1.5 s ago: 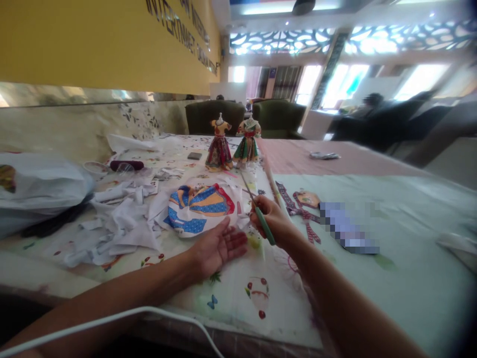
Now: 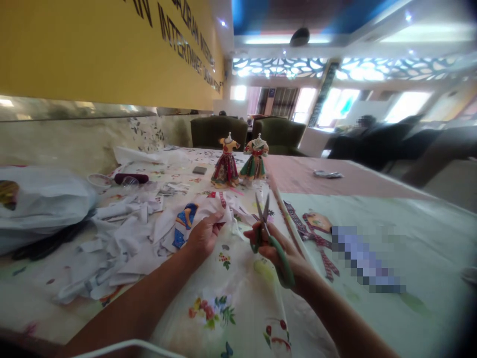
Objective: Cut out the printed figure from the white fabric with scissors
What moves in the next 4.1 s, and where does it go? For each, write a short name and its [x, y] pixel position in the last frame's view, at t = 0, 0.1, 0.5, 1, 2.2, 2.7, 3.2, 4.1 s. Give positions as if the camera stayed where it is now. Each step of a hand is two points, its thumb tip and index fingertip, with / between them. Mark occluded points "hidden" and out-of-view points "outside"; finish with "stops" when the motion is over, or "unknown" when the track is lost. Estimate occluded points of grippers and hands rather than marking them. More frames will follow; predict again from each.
green-handled scissors: [268, 237] [265, 239] [240, 253] [246, 257] [250, 261] stops
left hand: [223, 211]/[218, 201] [221, 209]/[216, 199] [219, 206]/[215, 196] [232, 217]/[228, 214] [232, 225]/[229, 220] unknown
right hand: [258, 245]/[255, 230] [255, 250]/[253, 232] [232, 252]/[228, 260] [239, 257]/[232, 255] [240, 263]/[235, 256] [239, 264]/[234, 255] [239, 263]/[236, 258] [243, 264]/[237, 257]

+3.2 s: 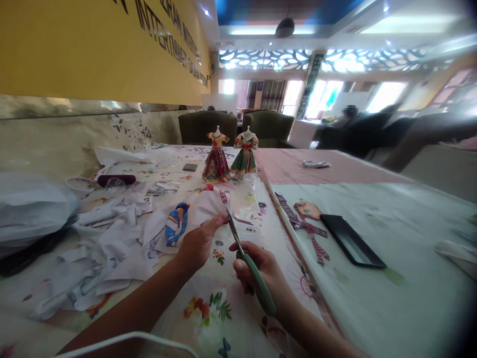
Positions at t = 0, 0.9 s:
left hand: [224, 218]/[222, 211] [222, 216]/[229, 217]

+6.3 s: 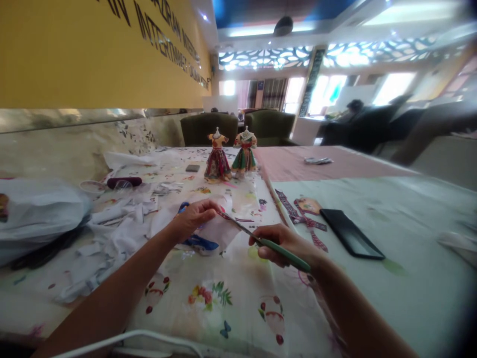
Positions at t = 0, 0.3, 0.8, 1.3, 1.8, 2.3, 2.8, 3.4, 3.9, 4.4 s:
green-handled scissors: [261, 241] [254, 240] [255, 246] [270, 265] [262, 242] [250, 242] [248, 243] stops
left hand: [223, 216]/[219, 218] [222, 222]/[218, 220] [214, 232]/[213, 232] [206, 232]/[202, 228] [221, 219]/[218, 224] [225, 219]/[226, 218] stops
right hand: [252, 254]/[251, 250] [248, 249]/[245, 248] [251, 267]/[247, 256] [270, 292]/[260, 271] [257, 253]/[251, 251] [250, 251]/[239, 250] [251, 257]/[238, 250] [249, 258]/[239, 252] [242, 258]/[239, 254] [240, 253]/[238, 254]

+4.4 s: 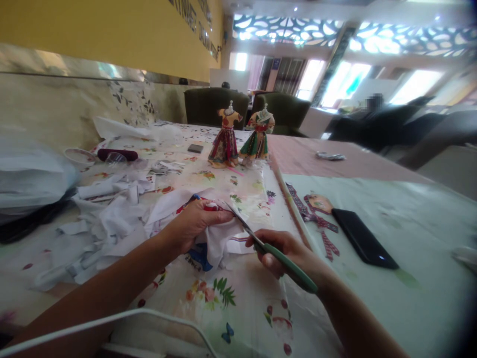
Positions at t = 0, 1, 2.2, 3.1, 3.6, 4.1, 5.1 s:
green-handled scissors: [263, 247] [263, 247] [263, 248] [262, 249] [262, 250] [266, 234] [279, 236]
white fabric with printed figure: [206, 229] [207, 228] [207, 229] [206, 231] [208, 232] [209, 229] [205, 204]
left hand: [238, 216]/[237, 213] [239, 218]/[238, 215] [237, 221]/[237, 217] [236, 223]/[236, 217] [237, 226]/[238, 219] [228, 207]/[225, 194] [218, 196]/[216, 193]
right hand: [257, 257]/[248, 252] [260, 262]/[249, 253] [268, 269]/[253, 258] [256, 265]/[248, 254] [252, 264]/[250, 256] [259, 238]/[257, 243] [277, 225]/[262, 237]

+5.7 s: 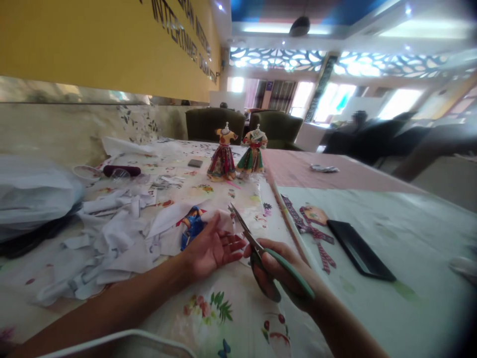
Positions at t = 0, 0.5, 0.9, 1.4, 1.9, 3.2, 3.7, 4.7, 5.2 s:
green-handled scissors: [261, 254] [256, 265] [265, 284] [258, 253] [257, 256] [250, 260] [266, 245] [253, 261] [254, 260]
white fabric with printed figure: [194, 225] [201, 226] [207, 227] [205, 207] [200, 214] [197, 211] stops
right hand: [258, 254]/[253, 263] [252, 275]/[246, 278] [263, 312]/[255, 295] [250, 255]/[257, 266] [245, 258]/[254, 271] [244, 265]/[233, 265] [257, 246]/[253, 253] [250, 267]/[235, 264] [246, 266]/[237, 266]

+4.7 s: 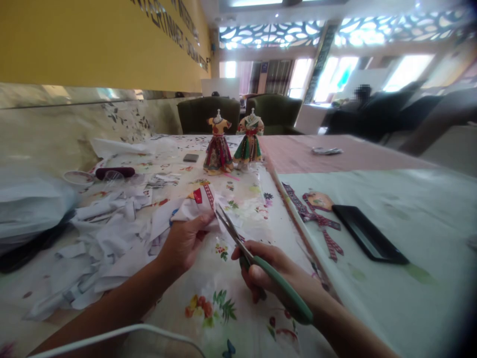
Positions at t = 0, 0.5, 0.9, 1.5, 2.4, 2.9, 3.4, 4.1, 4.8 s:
left hand: [218, 211]/[212, 205] [213, 210]/[202, 196] [217, 213]/[207, 196] [226, 217]/[222, 204] [228, 219]/[224, 204] [227, 220]/[222, 203] [228, 219]/[220, 200] [227, 220]/[227, 208] [228, 220]/[227, 208]
right hand: [247, 270]/[234, 263] [242, 269]/[236, 265] [241, 269]/[234, 266] [242, 262]/[234, 260] [241, 261]/[233, 263] [239, 261]/[233, 264] [236, 261]/[233, 263] [237, 260]/[234, 258] [239, 259]/[237, 265]

